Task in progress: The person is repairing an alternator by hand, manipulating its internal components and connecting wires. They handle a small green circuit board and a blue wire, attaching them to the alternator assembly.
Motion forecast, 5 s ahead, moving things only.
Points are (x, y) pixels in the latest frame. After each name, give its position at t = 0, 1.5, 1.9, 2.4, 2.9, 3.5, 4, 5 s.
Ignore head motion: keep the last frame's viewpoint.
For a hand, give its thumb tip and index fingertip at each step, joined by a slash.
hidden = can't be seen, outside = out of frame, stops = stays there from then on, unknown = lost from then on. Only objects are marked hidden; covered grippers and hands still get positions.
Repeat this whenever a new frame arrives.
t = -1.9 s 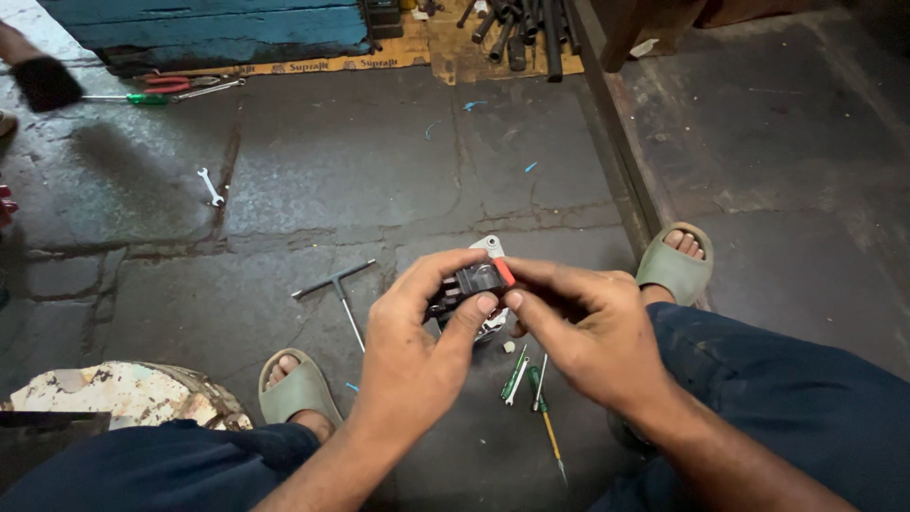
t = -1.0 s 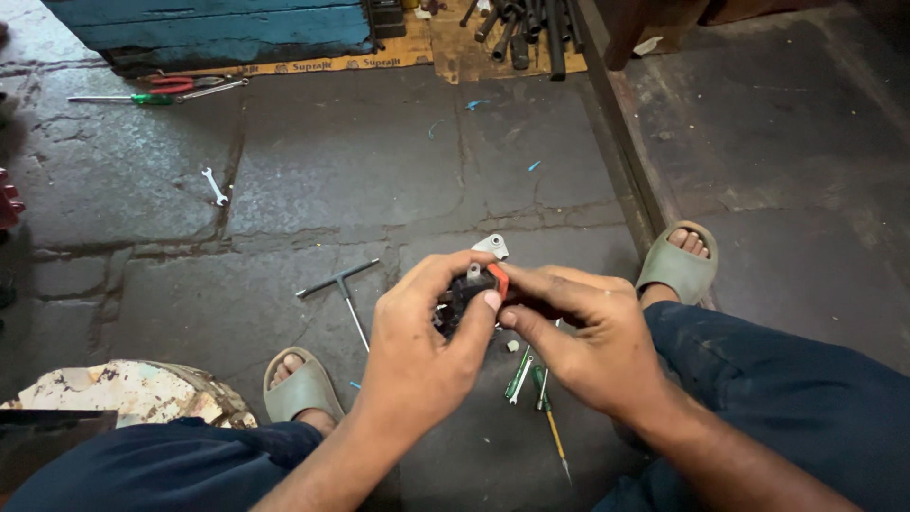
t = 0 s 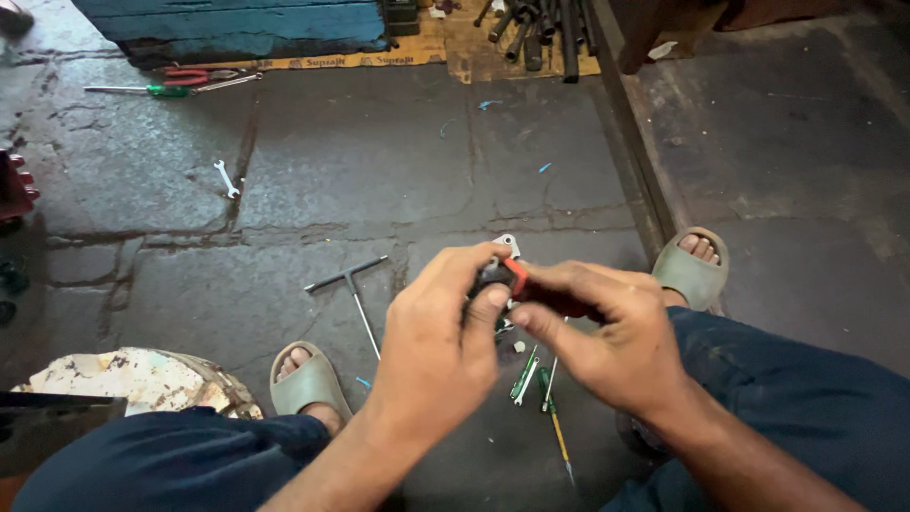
black and green voltage regulator with red cap: (496, 280) (511, 293) (490, 283) (490, 308) (522, 329) (489, 303) (508, 306) (491, 296)
left hand: (496, 284)/(501, 246) (510, 310)/(513, 259) (503, 288)/(499, 247) (467, 266)/(507, 262) (520, 304)/(516, 294) (523, 315)/(497, 288) (492, 292)/(509, 271) (479, 268)/(524, 299)
right hand: (522, 315)/(521, 272) (528, 302)/(532, 313) (538, 305)/(531, 309) (530, 288)/(521, 259) (548, 327)/(540, 305) (530, 317)/(523, 295) (525, 320)/(530, 307) (520, 326)/(521, 270)

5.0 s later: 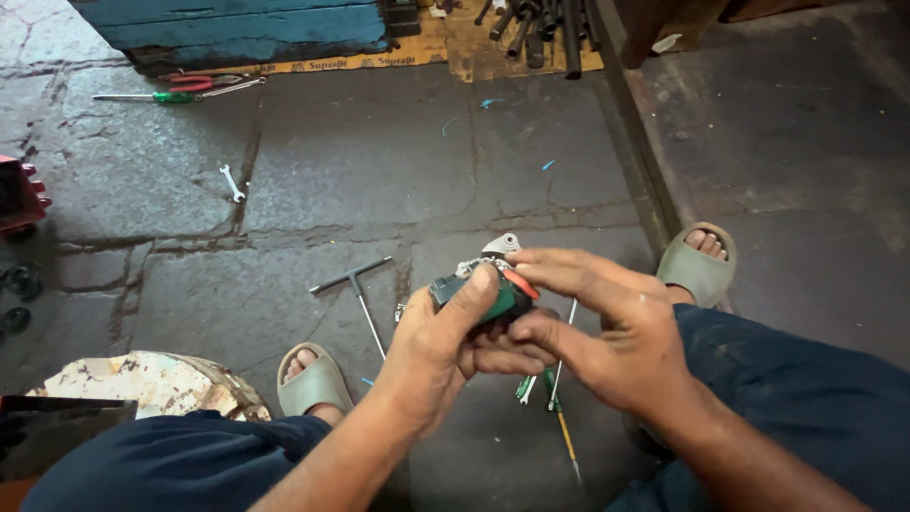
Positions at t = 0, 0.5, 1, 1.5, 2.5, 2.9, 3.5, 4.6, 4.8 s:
black and green voltage regulator with red cap: (491, 296) (480, 304) (519, 258) (458, 380) hidden hidden hidden (475, 386) (475, 386)
blue wire: hidden hidden hidden hidden hidden (136, 444) (402, 296) (417, 314) (417, 313)
left hand: (478, 267)/(524, 298) (456, 255)/(518, 296) (454, 240)/(443, 241) (331, 184)/(342, 174) (177, 489)/(150, 484) (199, 404)/(190, 411) (252, 497)/(231, 453) (371, 484)/(386, 462) (382, 484)/(392, 464)
right hand: (520, 325)/(520, 270) (506, 329)/(509, 278) (559, 264)/(542, 228) (473, 371)/(468, 365) (547, 341)/(554, 329) (526, 348)/(531, 331) (452, 294)/(442, 265) (488, 244)/(473, 253) (491, 241)/(475, 250)

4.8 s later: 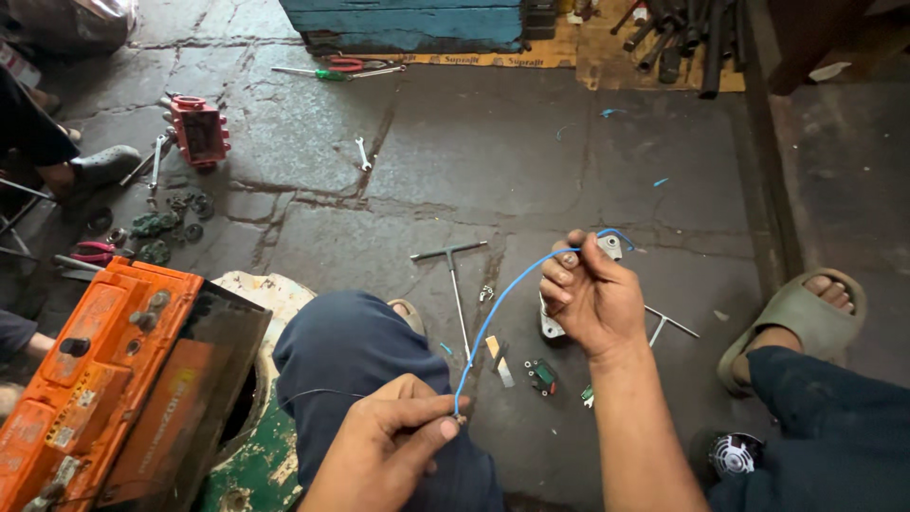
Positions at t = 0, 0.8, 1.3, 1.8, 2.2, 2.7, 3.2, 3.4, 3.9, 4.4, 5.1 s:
blue wire: (512, 286) (487, 339) (464, 320) (497, 295) (584, 287) (593, 295) (633, 281) (632, 286) (639, 291) (642, 320) (513, 352)
left hand: (454, 426)/(466, 413) (488, 408)/(486, 397) (485, 369)/(492, 363) (494, 389)/(494, 387) (505, 437)/(507, 412) (509, 433)/(506, 403) (501, 410)/(498, 393) (498, 405)/(494, 392) (500, 427)/(476, 381) (501, 406)/(497, 382) (364, 415)/(354, 418)
right hand: (596, 235)/(578, 239) (508, 423)/(500, 393) (492, 394)/(502, 386) (535, 349)/(505, 356) (558, 329)/(550, 312) (564, 329)/(561, 315) (572, 332)/(568, 323) (569, 334)/(568, 327) (577, 337)/(576, 328) (579, 347)/(576, 337) (681, 282)/(652, 284)

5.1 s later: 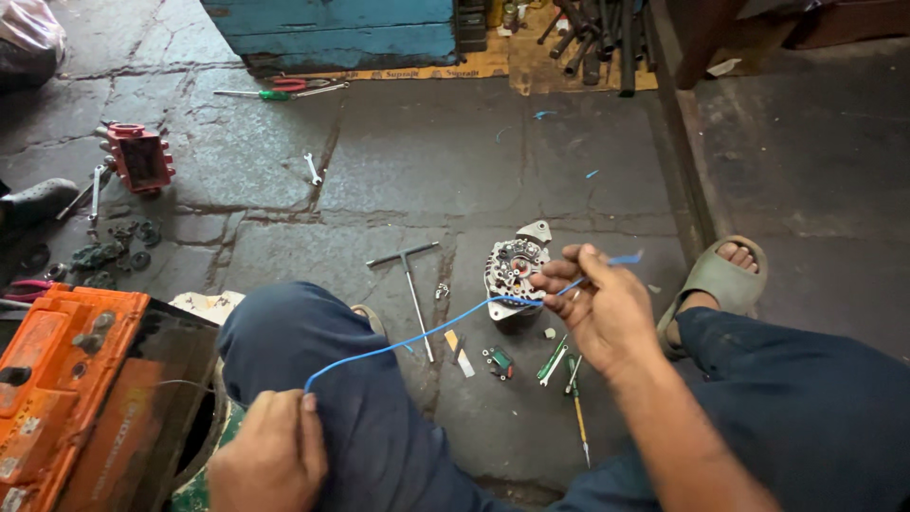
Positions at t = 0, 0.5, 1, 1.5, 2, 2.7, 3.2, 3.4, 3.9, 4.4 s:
black and green voltage regulator with red cap: (498, 363) (498, 363) (498, 363) (498, 363) (498, 363) (498, 363) (492, 357) (495, 348) (503, 315) (519, 248)
blue wire: (448, 324) (384, 332) (384, 339) (312, 407) (326, 397) (299, 417) (333, 376) (343, 378) (348, 370) hidden
left hand: (311, 396)/(301, 401) (180, 395)/(169, 378) (300, 381)/(291, 357) (480, 306)/(482, 285) (471, 303)/(474, 290) (400, 260)/(400, 248) (423, 254)/(423, 255) (426, 262)/(425, 264) (424, 250)/(424, 253) (456, 233)/(459, 240)
right hand: (590, 249)/(567, 254) (523, 280)/(497, 300) (496, 297)/(482, 313) (497, 299)/(496, 291) (489, 311)/(485, 289) (504, 327)/(517, 348) (492, 388)/(503, 342) (497, 369)/(504, 345) (458, 329)/(452, 340) (522, 265)/(502, 232)

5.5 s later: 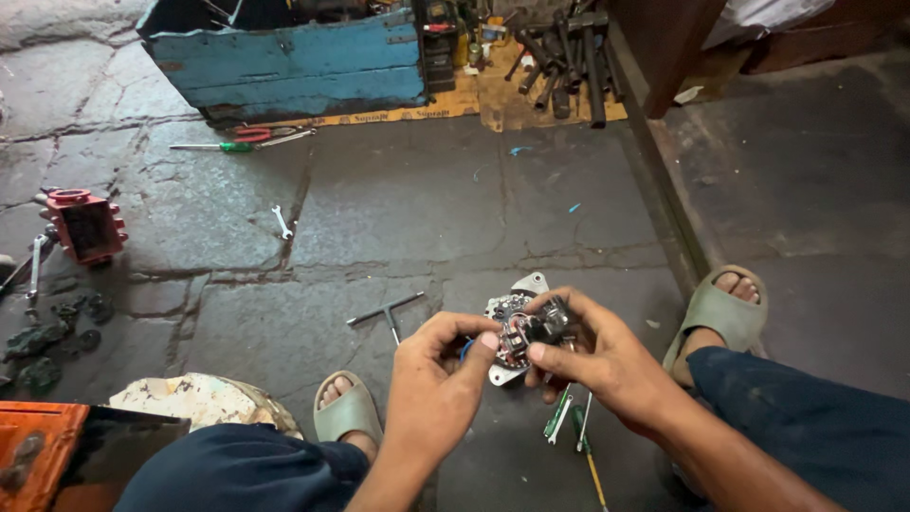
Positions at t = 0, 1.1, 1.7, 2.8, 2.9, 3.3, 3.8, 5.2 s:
black and green voltage regulator with red cap: (537, 329) (534, 324) (525, 331) (520, 413) (517, 412) (516, 396) stops
blue wire: (466, 348) (450, 351) (447, 347) hidden hidden hidden (344, 391) (377, 362)
left hand: (489, 339)/(494, 332) (497, 349)/(495, 326) (500, 350)/(485, 308) (388, 399)/(386, 395) (351, 387)/(349, 380) (290, 372)/(293, 355) (403, 332)/(395, 313) (468, 274)/(483, 305)
right hand: (532, 350)/(525, 316) (542, 328)/(520, 317) (565, 309)/(520, 308) (524, 444)/(523, 422) (522, 437)/(519, 418) (522, 419)/(520, 408) (555, 291)/(546, 293) (560, 290)/(549, 297)

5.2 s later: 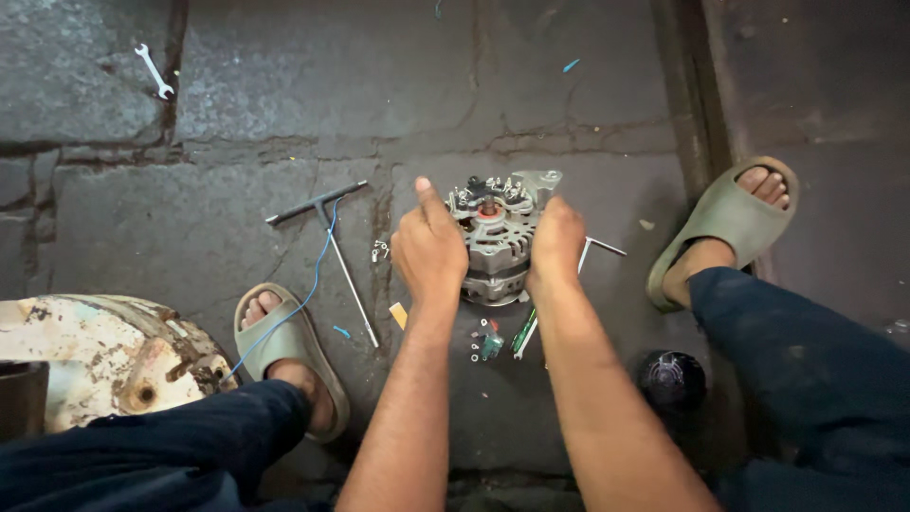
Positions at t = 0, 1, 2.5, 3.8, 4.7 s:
left hand: (423, 181)/(446, 223) (418, 176)/(446, 210) (433, 175)/(440, 195) (464, 196)/(475, 181) (479, 192)/(472, 177)
right hand: (553, 199)/(536, 208) (511, 221)/(497, 199) (517, 218)/(499, 193) (511, 218)/(494, 192) (534, 210)/(521, 170)

